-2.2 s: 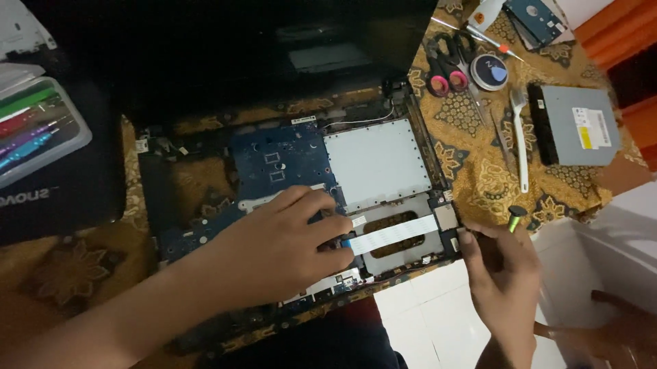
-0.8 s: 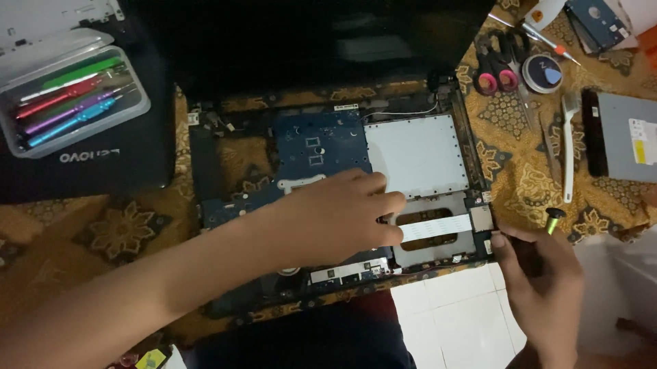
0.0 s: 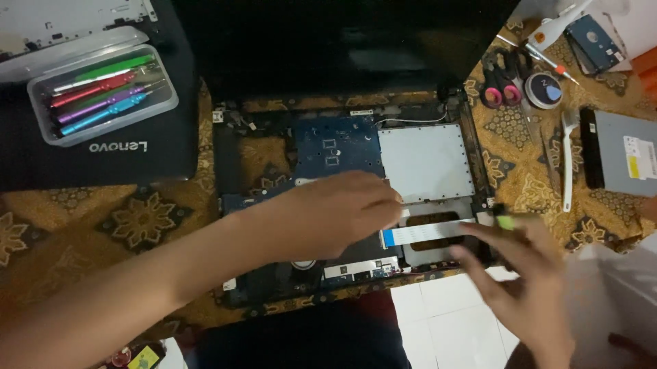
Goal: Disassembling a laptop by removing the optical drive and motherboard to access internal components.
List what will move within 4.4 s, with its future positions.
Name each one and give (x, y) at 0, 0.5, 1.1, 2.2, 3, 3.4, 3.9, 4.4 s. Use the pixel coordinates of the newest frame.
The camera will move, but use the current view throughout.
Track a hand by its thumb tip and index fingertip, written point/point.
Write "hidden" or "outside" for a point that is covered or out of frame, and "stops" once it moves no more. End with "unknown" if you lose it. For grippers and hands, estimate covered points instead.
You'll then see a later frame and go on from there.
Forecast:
green precision screwdriver: (504, 220) (432, 211) (446, 213) (431, 201) (494, 193) (520, 191) (490, 89) (482, 114)
small white bottle cap for screws: (303, 262) (302, 257) (342, 214) (408, 164) stops
left hand: (353, 219)/(391, 222) (283, 272)/(297, 236) (342, 236)/(342, 202) (364, 299)/(362, 271) (314, 304)/(306, 278) (256, 230)/(246, 217) (241, 199)/(241, 186) (256, 205)/(255, 180)
right hand: (457, 257)/(466, 226) (413, 254)/(403, 222) (434, 251)/(420, 223) (418, 239)/(415, 230) (485, 234)/(462, 233) (526, 212)/(478, 232) (483, 104)/(454, 112) (480, 104)/(460, 111)

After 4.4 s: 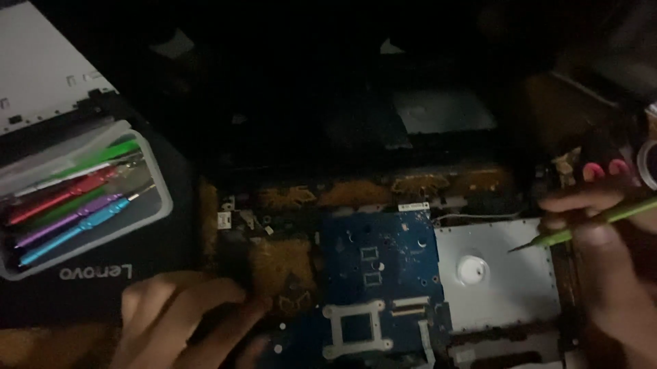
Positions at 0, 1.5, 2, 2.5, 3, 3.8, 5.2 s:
green precision screwdriver: (590, 223) (511, 228) (492, 217) (493, 231) (500, 187) (498, 190) (482, 225)
left hand: (266, 336)/(266, 302) outside/(269, 321) outside/(255, 339) outside/(255, 341) outside/(248, 356) outside/(251, 361) outside/(272, 342)
right hand: (591, 214)/(549, 205) (490, 223)/(583, 233) (456, 223)/(557, 194) (457, 226)/(587, 238) (471, 205)/(527, 168) (483, 196)/(544, 162) (459, 248)/(543, 205)

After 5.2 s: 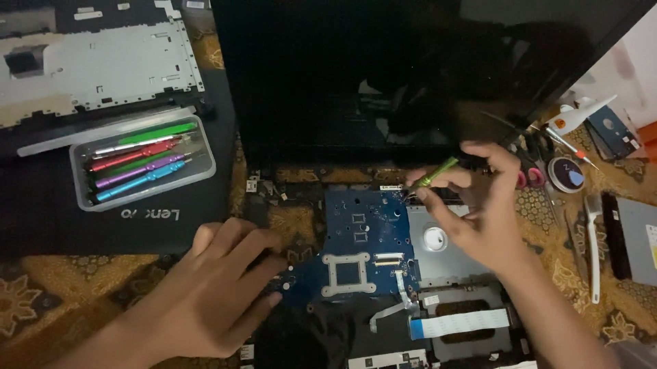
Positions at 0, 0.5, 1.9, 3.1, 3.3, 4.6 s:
right hand: (422, 199)/(464, 150) (414, 202)/(463, 155) (437, 194)/(481, 144) (423, 199)/(466, 162) (421, 200)/(466, 161) (423, 193)/(466, 141)

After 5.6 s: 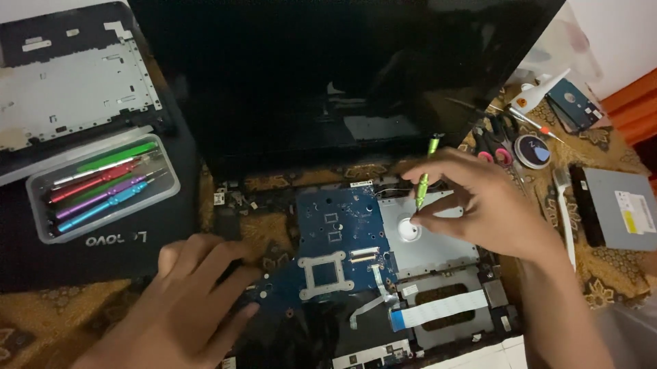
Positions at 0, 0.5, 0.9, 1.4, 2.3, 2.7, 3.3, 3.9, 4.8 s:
green precision screwdriver: (424, 180) (432, 175) (433, 227) (476, 303) (485, 281) (487, 278) (484, 277) (487, 277) (448, 347)
white ribbon cable with blue tip: (439, 310) (439, 310) (439, 310) (435, 319) (434, 279) (433, 279) (430, 280) (431, 279) (440, 290)
left hand: (258, 311)/(264, 276) (257, 314)/(265, 280) (255, 309)/(254, 275) (253, 304)/(254, 272) (250, 303)/(248, 276) (251, 302)/(249, 273) (337, 341)/(360, 286) (380, 334)/(385, 320) outside/(357, 361)
right hand: (421, 222)/(404, 181) (419, 220)/(408, 179) (412, 257)/(405, 245) (442, 328)/(441, 301) (446, 281)/(453, 274) (446, 279)/(453, 263) (441, 281)/(450, 268) (442, 278)/(451, 270) outside/(411, 353)

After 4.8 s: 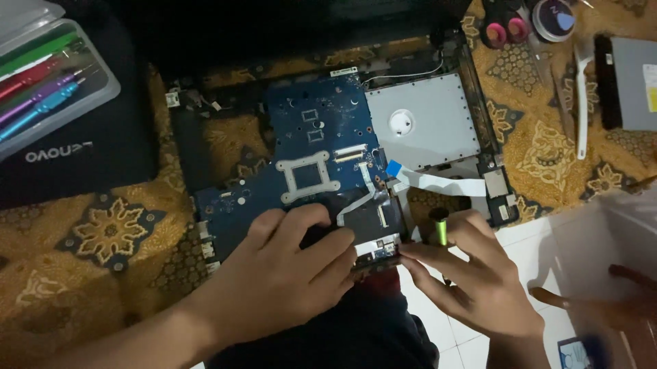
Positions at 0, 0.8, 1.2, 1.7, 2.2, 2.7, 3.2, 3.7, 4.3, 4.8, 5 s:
green precision screwdriver: (441, 236) (470, 232) (463, 230) (458, 229) (460, 223) (465, 222) (381, 160) (253, 198) (266, 174) (196, 217) (193, 225)
left hand: (356, 269)/(345, 254) (323, 285)/(328, 236) (292, 220)/(264, 189) (290, 209)/(261, 176) (279, 193)/(257, 174) (232, 188)/(245, 186) (166, 239)/(187, 230) (166, 215)/(187, 220) (173, 235)/(198, 242) (144, 226)/(180, 229) (147, 224)/(184, 227)
right hand: (410, 260)/(403, 245) (458, 234)/(516, 227) (460, 222)/(500, 206) (459, 219)/(493, 199) (458, 217)/(494, 194) (461, 211)/(446, 219) (393, 206)/(357, 190) (251, 250)/(226, 218) (265, 192)/(241, 169) (209, 228)/(185, 182) (211, 234)/(178, 179)

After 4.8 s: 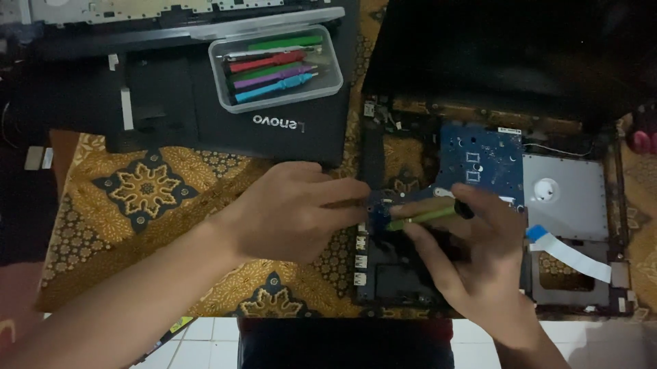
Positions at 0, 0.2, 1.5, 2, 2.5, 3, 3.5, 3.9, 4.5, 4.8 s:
green precision screwdriver: (423, 216) (420, 222) (393, 227) (400, 213) (404, 216) (403, 220) (401, 211) (396, 222) (429, 212) (618, 175)
right hand: (415, 228)/(444, 186) (415, 234)/(446, 183) (388, 254)/(406, 202) (398, 238)/(416, 190) (400, 240)/(421, 185) (401, 239)/(416, 182) (394, 235)/(407, 188) (393, 243)/(402, 200) (419, 233)/(463, 178) (609, 188)/outside

